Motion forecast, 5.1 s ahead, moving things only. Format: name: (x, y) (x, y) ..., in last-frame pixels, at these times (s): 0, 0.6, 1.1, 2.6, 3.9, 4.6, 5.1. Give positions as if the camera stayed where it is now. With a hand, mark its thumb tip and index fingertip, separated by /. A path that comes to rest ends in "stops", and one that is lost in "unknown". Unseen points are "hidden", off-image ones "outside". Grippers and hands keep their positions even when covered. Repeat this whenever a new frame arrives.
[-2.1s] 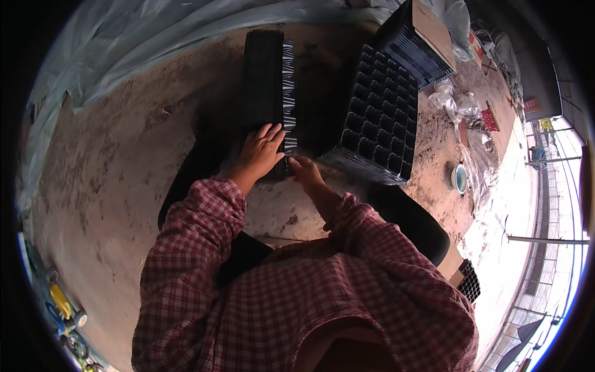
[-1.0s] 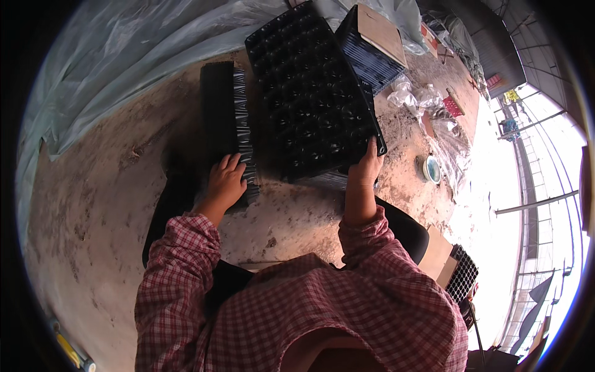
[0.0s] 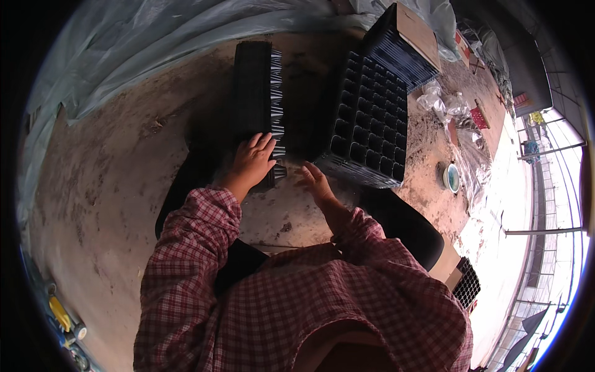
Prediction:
black plastic seedling tray: (276, 108) (280, 109) (280, 112) (292, 114) (379, 110) (371, 114) (371, 114)
right hand: (306, 166)/(302, 165) (288, 166)/(284, 167) (291, 166)/(288, 166) (290, 168)/(304, 159) (405, 169)/(398, 165) (303, 165)/(298, 165) (287, 166)/(282, 170)

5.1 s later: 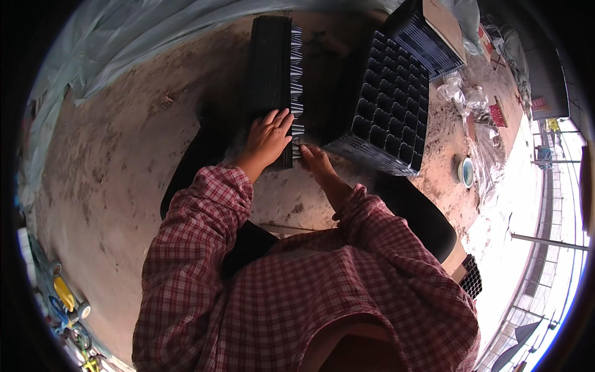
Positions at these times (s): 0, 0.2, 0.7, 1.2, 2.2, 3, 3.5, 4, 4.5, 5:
black plastic seedling tray: (296, 86) (299, 87) (295, 88) (292, 87) (289, 87) (290, 87) (289, 87) (293, 87) (309, 92) (371, 61)
left hand: (289, 137)/(290, 116) (287, 136)/(290, 115) (285, 136)/(290, 114) (282, 134)/(289, 111) (282, 134)/(286, 105) (282, 134)/(286, 104) (282, 134)/(287, 105) (282, 136)/(285, 128) stops
right hand: (301, 146)/(296, 150) (303, 146)/(302, 145) (290, 147)/(291, 144) (287, 140)/(288, 143) (286, 132)/(286, 137) (286, 128)/(286, 137) (285, 130)/(287, 133) (294, 133)/(296, 133) (316, 147)/(330, 125) (407, 135)/(414, 117)

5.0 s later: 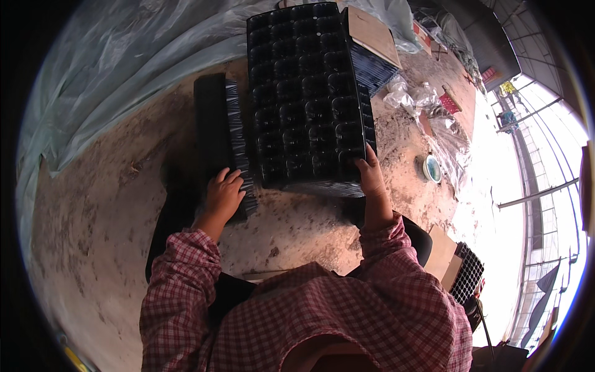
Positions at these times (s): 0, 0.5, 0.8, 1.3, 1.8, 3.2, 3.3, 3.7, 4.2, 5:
black plastic seedling tray: (305, 98) (351, 121) (340, 123) (340, 123) (340, 123) hidden hidden hidden hidden hidden
black plastic seedling tray: (236, 139) (236, 139) (236, 139) (238, 139) (256, 141) (344, 121) (337, 124) stops
left hand: (242, 192)/(240, 181) (243, 192)/(241, 180) (243, 192)/(241, 179) (244, 191)/(239, 171) (243, 189)/(241, 177) (244, 190)/(242, 177) (244, 190)/(242, 176) (244, 189)/(241, 173) (244, 187)/(240, 169) (243, 189)/(241, 167)
right hand: (354, 158)/(357, 139) (383, 172)/(382, 162) (373, 160)/(377, 157) (253, 195)/(253, 195) (275, 194)/(282, 185) (386, 179)/(386, 180) (387, 180)/(391, 180) (254, 195)/(255, 194) (254, 195)/(254, 196) (248, 193)/(246, 196)

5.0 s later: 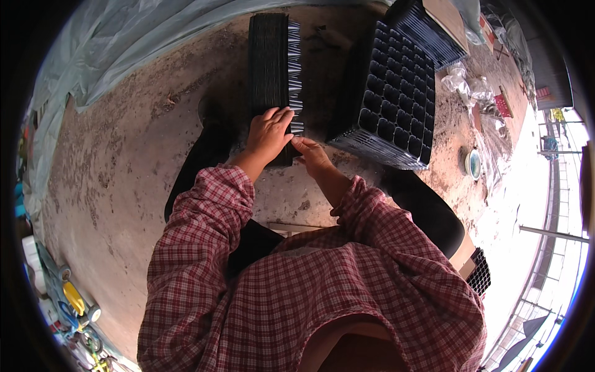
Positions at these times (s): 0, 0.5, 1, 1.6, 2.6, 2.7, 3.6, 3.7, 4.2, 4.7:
black plastic seedling tray: (294, 83) (295, 83) (322, 92) (368, 47) (424, 88) (424, 88) (424, 88) (424, 88) (424, 88) hidden
black plastic seedling tray: hidden hidden (294, 80) (294, 80) (294, 80) (297, 80) (313, 87) (312, 87) (363, 54) (405, 87)
left hand: (289, 133)/(291, 110) (289, 132)/(293, 111) (288, 132)/(290, 121) (286, 135)/(288, 123) (290, 133)/(292, 116) (291, 133)/(293, 115) (287, 134)/(289, 125) stops
right hand: (293, 139)/(290, 142) (299, 137)/(295, 138) (316, 147)/(335, 134) (394, 130)/(413, 99) (314, 143)/(312, 140) (302, 145)/(300, 144) (312, 148)/(330, 133) (317, 149)/(334, 128) (399, 128)/(403, 112) (431, 147)/(425, 143)

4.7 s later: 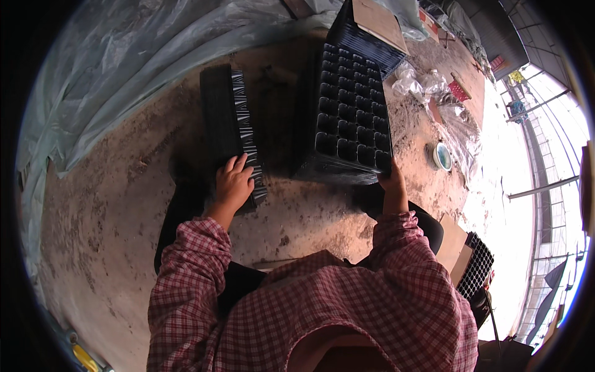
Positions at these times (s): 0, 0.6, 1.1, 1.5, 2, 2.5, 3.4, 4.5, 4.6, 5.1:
black plastic seedling tray: (243, 130) (243, 130) (246, 130) (261, 132) (271, 126) (359, 91) (354, 108) stops
black plastic seedling tray: hidden hidden hidden (241, 130) (241, 130) (241, 130) (246, 128) (254, 133) (254, 133) (261, 131)
left hand: (251, 180)/(251, 170) (254, 177)/(254, 167) (252, 178)/(249, 157) (250, 178)/(249, 164) (248, 179)/(247, 168) (250, 178)/(249, 167) (252, 177)/(250, 159) (248, 175)/(251, 170) (249, 175)/(250, 171) (251, 180)/(253, 165)
right hand: (391, 156)/(385, 154) (394, 150)/(395, 154) (261, 187)/(260, 186) (284, 182)/(283, 181) (298, 156)/(300, 145) (403, 151)/(396, 140) (259, 187)/(260, 184) (261, 186)/(260, 184) (263, 185)/(262, 184) (278, 178)/(277, 177)

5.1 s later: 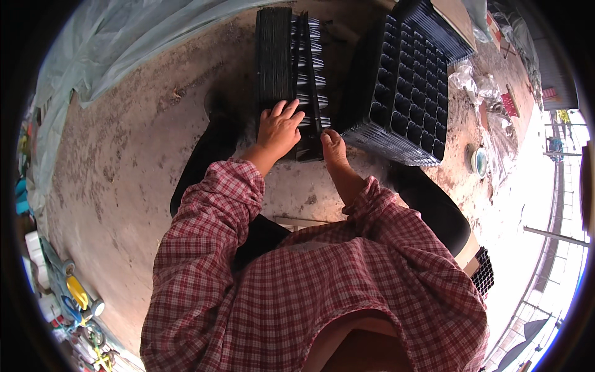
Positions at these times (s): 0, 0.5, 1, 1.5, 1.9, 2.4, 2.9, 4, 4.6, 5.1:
black plastic seedling tray: (313, 82) (331, 67) (421, 62) (416, 82) (416, 82) (416, 82) (416, 82) hidden hidden hidden
black plastic seedling tray: (299, 78) (299, 78) (299, 78) (299, 78) (299, 78) (305, 75) (316, 81) (423, 86) stops
left hand: (295, 129)/(301, 114) (294, 129)/(297, 118) (292, 130)/(295, 117) (294, 129)/(296, 118) (299, 127)/(301, 107) (299, 127)/(301, 106) (296, 127)/(296, 113) (297, 130)/(295, 114) (289, 122)/(274, 96) (282, 127)/(268, 123)
right hand: (322, 133)/(320, 132) (346, 128)/(350, 100) (447, 132)/(449, 112) (446, 128)/(454, 121) (300, 143)/(300, 140) (314, 138)/(312, 137) (329, 139)/(343, 127) (448, 148)/(442, 141) (313, 153)/(328, 133) (291, 156)/(303, 125)

